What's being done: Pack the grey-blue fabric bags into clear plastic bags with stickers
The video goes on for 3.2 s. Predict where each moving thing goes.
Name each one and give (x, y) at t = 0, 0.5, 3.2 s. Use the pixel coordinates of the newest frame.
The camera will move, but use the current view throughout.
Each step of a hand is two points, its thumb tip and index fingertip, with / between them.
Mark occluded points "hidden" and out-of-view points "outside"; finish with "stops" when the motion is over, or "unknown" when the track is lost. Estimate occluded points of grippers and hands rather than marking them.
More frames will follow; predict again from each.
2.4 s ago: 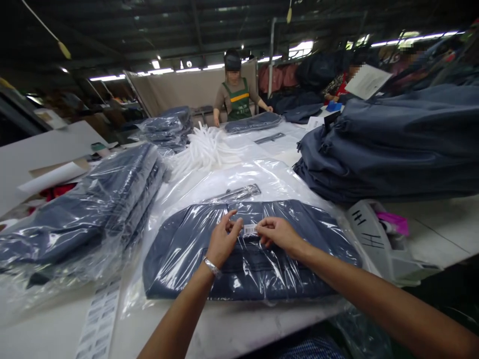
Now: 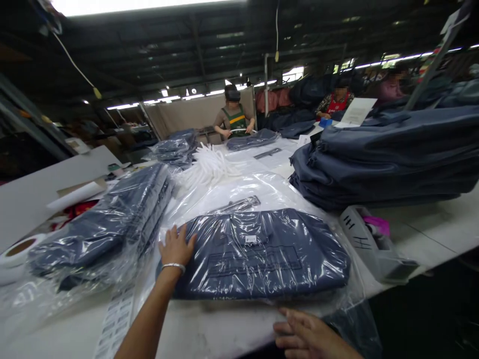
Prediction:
grey-blue fabric bag wrapped in clear plastic: (254, 255) (258, 268) (92, 219)
small white sticker: (251, 239) (261, 246) hidden
grey-blue fabric bag with handles and tag: (400, 133) (400, 133) (383, 135)
left hand: (197, 234)/(188, 226) (179, 269)/(178, 276) (343, 151)/(344, 128)
right hand: (288, 311)/(276, 315) (290, 288)/(281, 284) (447, 157)/(455, 156)

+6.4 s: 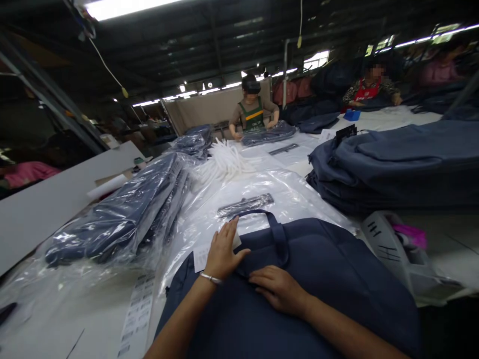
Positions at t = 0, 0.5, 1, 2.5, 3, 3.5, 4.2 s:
grey-blue fabric bag with handles and tag: (284, 294) (292, 300) (293, 306) (263, 300) (341, 158) (242, 295) (249, 292)
left hand: (246, 247)/(236, 217) (202, 260)/(192, 237) (221, 272)/(213, 257) (265, 300)/(259, 275) (229, 278)/(250, 241) unknown
right hand: (260, 290)/(249, 282) (260, 283)/(249, 274) (256, 281)/(255, 275) (311, 348)/(294, 331) (326, 352)/(299, 280) (246, 346)/(213, 325) (243, 239)/(241, 230)

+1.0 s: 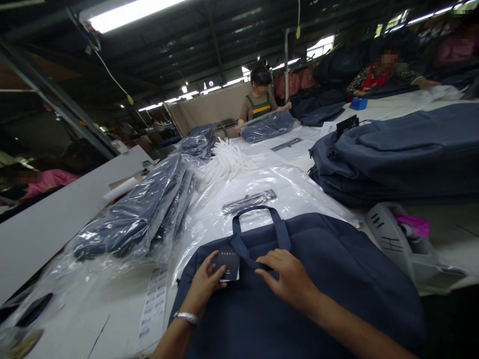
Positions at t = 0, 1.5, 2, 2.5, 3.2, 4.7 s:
grey-blue fabric bag with handles and tag: (296, 294) (267, 289) (328, 152) (246, 284) (254, 283) (261, 289)
left hand: (226, 264)/(219, 251) (268, 289)/(263, 267) (228, 265)/(248, 233) unknown
right hand: (258, 270)/(257, 265) (311, 330)/(295, 316) (302, 317)/(286, 263) (249, 327)/(219, 309) (246, 233)/(243, 225) (236, 250)/(234, 241)

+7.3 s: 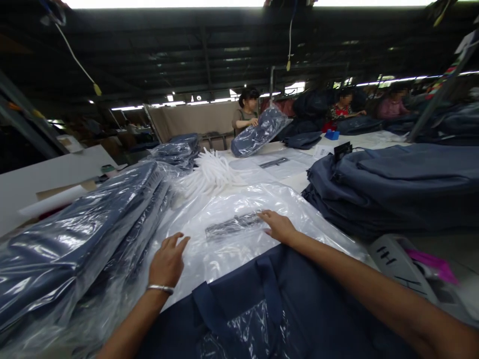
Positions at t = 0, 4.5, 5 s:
grey-blue fabric bag with handles and tag: (277, 314) (268, 355) outside
clear plastic bag: (239, 225) (243, 272) (248, 290)
right hand: (265, 227)/(255, 215) (397, 302)/(379, 300) outside

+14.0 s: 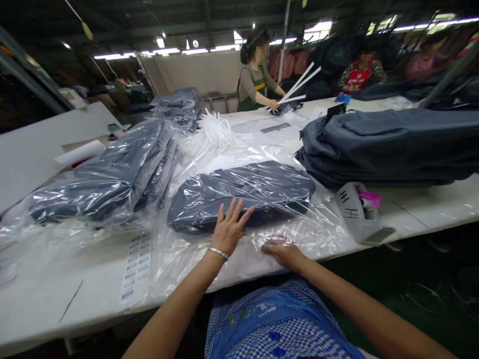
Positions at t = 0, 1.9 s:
grey-blue fabric bag with handles and tag: (241, 195) (219, 212)
clear plastic bag: (247, 214) (221, 226)
left hand: (242, 225)/(253, 208) outside
right hand: (267, 252)/(261, 255) (250, 305)/(231, 309)

